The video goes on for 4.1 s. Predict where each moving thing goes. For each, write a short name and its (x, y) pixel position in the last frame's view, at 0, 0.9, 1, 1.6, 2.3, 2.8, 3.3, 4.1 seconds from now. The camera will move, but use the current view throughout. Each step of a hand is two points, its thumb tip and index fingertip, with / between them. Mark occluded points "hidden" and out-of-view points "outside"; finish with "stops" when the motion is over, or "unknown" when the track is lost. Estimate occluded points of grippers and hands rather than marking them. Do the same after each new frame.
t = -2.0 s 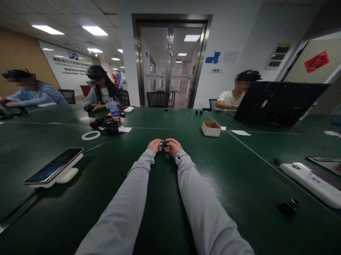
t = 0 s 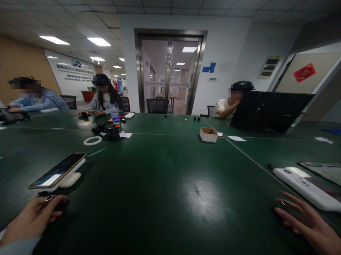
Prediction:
small black connector with metal ring: (284, 205) (187, 158) (181, 155) (165, 150) (163, 150) (163, 149) (163, 148) (165, 147)
right hand: (280, 212)/(277, 193) (186, 162)/(185, 157) (180, 159)/(180, 154) (162, 152)/(162, 149) (165, 149)/(166, 145) (165, 149)/(166, 145) (165, 150)/(165, 145) (167, 145)/(168, 146)

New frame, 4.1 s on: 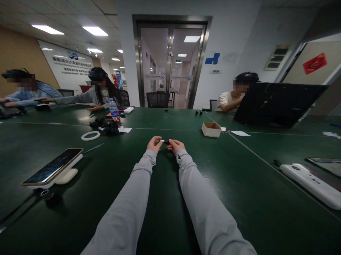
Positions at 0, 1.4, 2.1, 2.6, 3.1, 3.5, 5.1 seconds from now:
left hand: (163, 142)/(162, 139) (160, 139)/(159, 147) (163, 142)/(161, 142) stops

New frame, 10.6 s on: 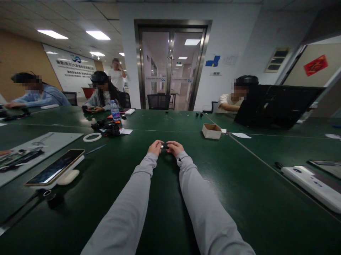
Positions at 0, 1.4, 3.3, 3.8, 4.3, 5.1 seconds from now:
small black connector with metal ring: (48, 195) (48, 195) (75, 191) (137, 156) (156, 144) (164, 148)
small black connector with metal ring: (165, 146) (165, 146) hidden hidden (289, 200) (289, 200)
left hand: (161, 144)/(163, 144) (161, 144)/(164, 143) (74, 187)/(81, 184) (138, 157)/(141, 153) (158, 144)/(155, 141) (165, 142)/(165, 143)

